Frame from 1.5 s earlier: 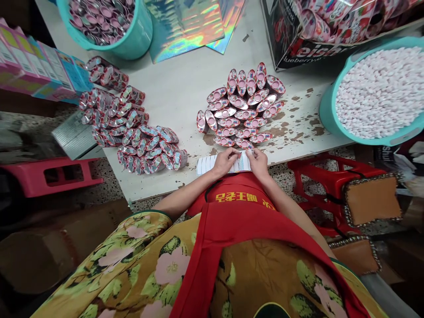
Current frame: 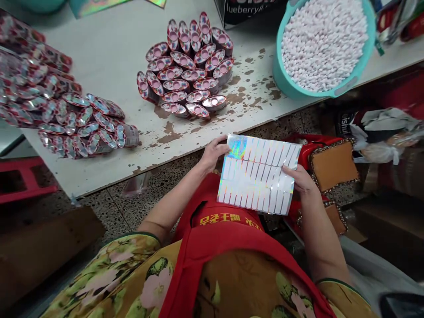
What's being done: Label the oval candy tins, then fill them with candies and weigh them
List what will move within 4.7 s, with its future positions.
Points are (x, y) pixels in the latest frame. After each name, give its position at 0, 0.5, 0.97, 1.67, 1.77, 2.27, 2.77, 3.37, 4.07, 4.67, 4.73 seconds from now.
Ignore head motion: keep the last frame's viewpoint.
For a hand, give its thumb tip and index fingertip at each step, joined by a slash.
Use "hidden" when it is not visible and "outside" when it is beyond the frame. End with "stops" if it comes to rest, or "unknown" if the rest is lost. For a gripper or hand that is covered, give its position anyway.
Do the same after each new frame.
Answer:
striped holographic sticker sheet: (258, 175) (227, 162) (191, 134) (195, 132) (194, 132) (198, 133) (193, 125) stops
pink oval candy tin: (174, 109) (174, 109) (174, 109) (174, 109) (174, 109) (174, 109) (174, 109) (174, 109) (169, 99) (121, 87) (121, 87)
left hand: (228, 145)/(226, 137) (197, 148)/(198, 143) (162, 134)/(165, 135) (178, 130)/(183, 124) (178, 129)/(181, 121) (179, 138)/(184, 134) (158, 98)/(154, 101) (162, 93)/(159, 98) (165, 103)/(163, 104) (162, 115)/(161, 113) (168, 119)/(168, 120)
right hand: (281, 168)/(277, 163) (246, 157)/(248, 155) (208, 133)/(216, 113) (187, 122)/(188, 126) (186, 121)/(187, 126) (186, 121)/(188, 124) (213, 91)/(208, 89) (170, 103)/(180, 109) (183, 107)/(191, 109) (176, 118)/(181, 116) (176, 119)/(180, 117)

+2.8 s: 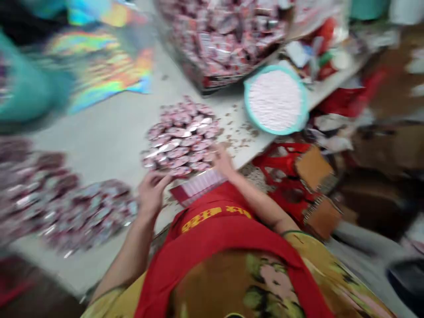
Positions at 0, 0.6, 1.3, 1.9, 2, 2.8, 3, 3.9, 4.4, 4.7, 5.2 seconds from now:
striped holographic sticker sheet: (199, 186) (199, 186) (199, 186) (194, 181) (194, 181) (191, 182) (191, 181) (193, 181) (194, 181) (191, 179) (191, 179)
pink oval candy tin: (175, 169) (175, 169) (172, 169) (134, 181) stops
left hand: (170, 179)/(165, 181) (167, 168)/(163, 172) (165, 170)/(164, 171) (166, 181)/(163, 179) (171, 182)/(171, 182) (164, 194)/(165, 196) (165, 192)/(165, 194) (166, 182)/(169, 180) (171, 197)/(177, 193) (153, 191)/(151, 195) (163, 167)/(162, 170)
right hand: (210, 155)/(204, 152) (174, 174)/(183, 174) (182, 167)/(188, 165) (179, 180)/(182, 175) (179, 180)/(181, 176) (178, 176)/(182, 177) (177, 176)/(182, 177) (174, 179)/(176, 177) (173, 178)/(175, 179) (165, 174)/(165, 173) (177, 161)/(183, 163)

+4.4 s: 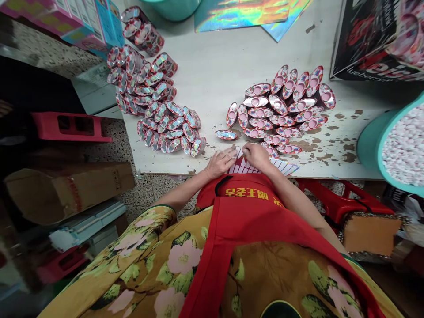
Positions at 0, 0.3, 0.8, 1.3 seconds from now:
left hand: (232, 163)/(236, 163) (229, 151)/(224, 153) (244, 135)/(242, 137) (243, 130)/(242, 132)
right hand: (244, 150)/(242, 151) (244, 144)/(241, 141) (260, 139)/(262, 143) (263, 134)/(270, 133)

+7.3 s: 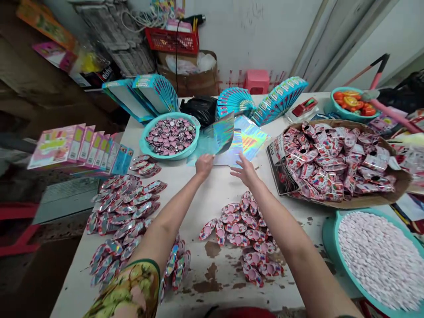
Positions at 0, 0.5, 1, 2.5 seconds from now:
large holographic sheet: (215, 140) (214, 135) (282, 162) outside
left hand: (213, 156)/(215, 159) (187, 151)/(187, 148) (240, 159)/(235, 154) outside
right hand: (236, 155)/(237, 155) (227, 143)/(224, 146) (329, 187)/(326, 182) outside

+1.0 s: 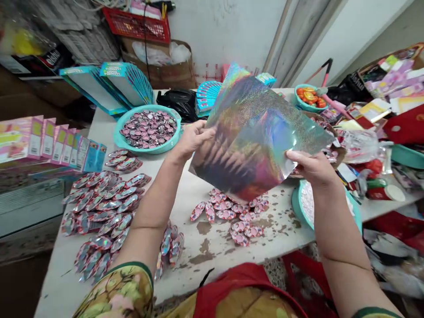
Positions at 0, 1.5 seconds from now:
large holographic sheet: (255, 137) outside
left hand: (222, 137)/(218, 136) outside/(297, 312)
right hand: (286, 151)/(286, 150) outside

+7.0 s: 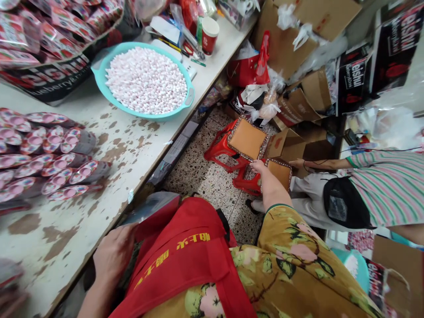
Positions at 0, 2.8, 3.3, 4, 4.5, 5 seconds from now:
large holographic sheet: (151, 212) hidden hidden (230, 135) (182, 164) (139, 195)
small open cardboard box: (288, 148) (285, 135) (290, 129) (306, 110) hidden hidden
right hand: (247, 163)/(249, 164) (282, 146)/(282, 145) unknown

